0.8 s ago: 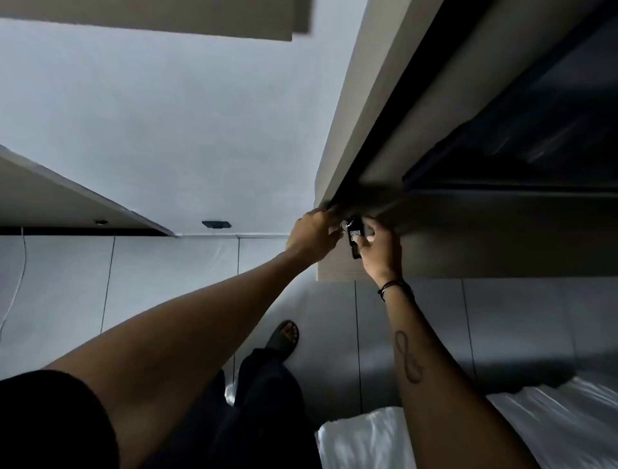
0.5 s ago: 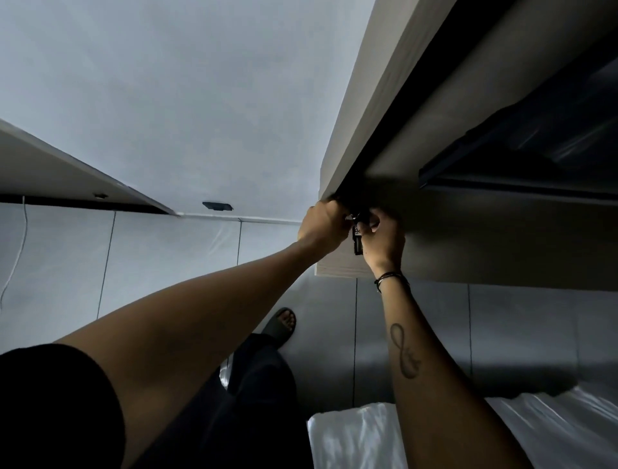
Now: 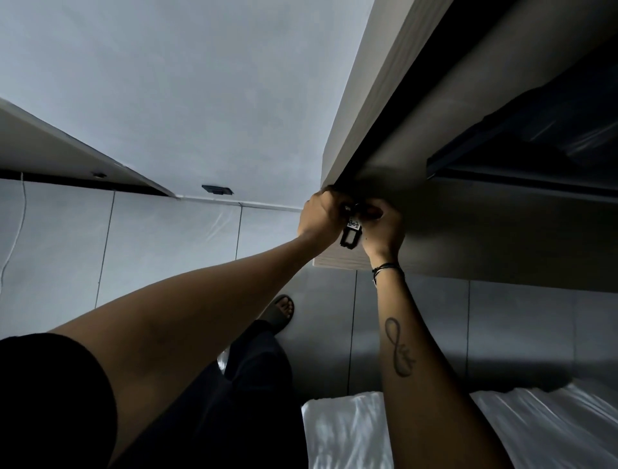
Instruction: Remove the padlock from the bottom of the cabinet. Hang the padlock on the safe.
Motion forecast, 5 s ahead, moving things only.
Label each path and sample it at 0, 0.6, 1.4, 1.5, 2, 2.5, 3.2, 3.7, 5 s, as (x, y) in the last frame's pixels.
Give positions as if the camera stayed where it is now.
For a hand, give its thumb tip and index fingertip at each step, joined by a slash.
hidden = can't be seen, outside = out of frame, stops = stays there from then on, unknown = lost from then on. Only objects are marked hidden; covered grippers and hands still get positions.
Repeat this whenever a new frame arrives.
black padlock with white label and keys: (352, 229) (341, 227) (104, 170) (47, 152) outside hidden hidden hidden hidden
left hand: (345, 208)/(348, 201) (332, 214)/(335, 210) (85, 153)/(82, 147) (22, 133)/(11, 127) outside unknown
right hand: (358, 216)/(361, 204) (345, 216)/(351, 204) (103, 148)/(107, 134) (43, 127)/(43, 112) outside unknown

